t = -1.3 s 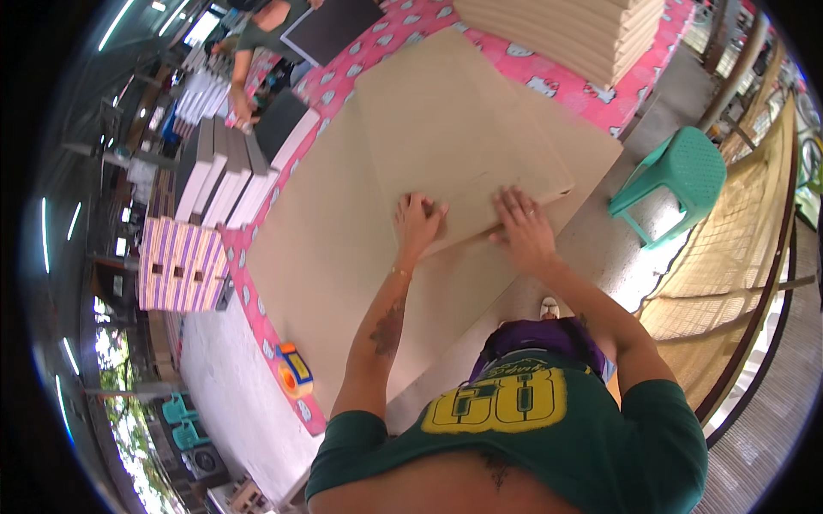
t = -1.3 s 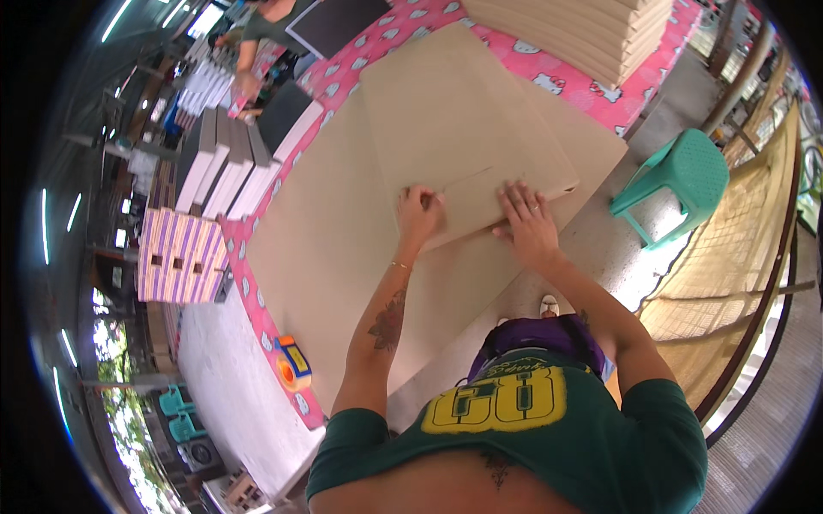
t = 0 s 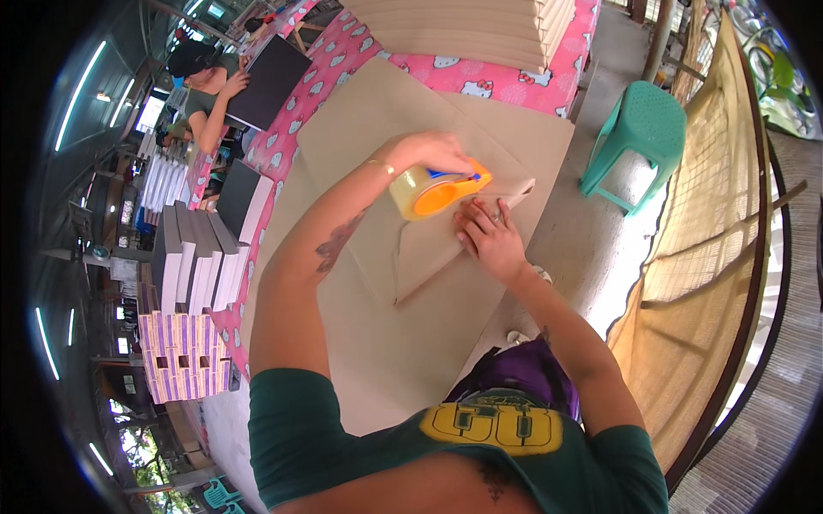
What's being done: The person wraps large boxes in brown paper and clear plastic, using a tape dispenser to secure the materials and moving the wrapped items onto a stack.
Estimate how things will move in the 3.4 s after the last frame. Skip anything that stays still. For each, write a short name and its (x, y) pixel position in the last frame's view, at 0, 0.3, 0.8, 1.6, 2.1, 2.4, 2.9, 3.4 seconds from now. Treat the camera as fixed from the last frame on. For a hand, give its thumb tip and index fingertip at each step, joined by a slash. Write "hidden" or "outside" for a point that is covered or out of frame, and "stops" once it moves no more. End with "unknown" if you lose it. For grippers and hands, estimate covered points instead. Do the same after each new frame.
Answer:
orange and blue tape dispenser: (437, 191) (342, 287) (276, 342) (323, 423) (323, 423) (323, 423) (323, 423) hidden
large flat box wrapped in brown paper: (401, 164) (401, 164) (401, 164) (401, 164) (395, 163) (298, 126) (240, 155) (184, 361)
left hand: (469, 178)/(465, 167) (362, 276)/(365, 256) (289, 331)/(281, 315) (351, 273)/(328, 265) (325, 206)/(326, 204) (228, 211)/(229, 202) (216, 263)/(186, 264) (190, 432)/(182, 442)
right hand: (461, 236)/(462, 217) (460, 233)/(461, 217) (463, 181)/(485, 146) (471, 138)/(477, 111) (432, 92)/(430, 83) (397, 21)/(399, 17) (260, 97)/(295, 52) (194, 219)/(201, 216)

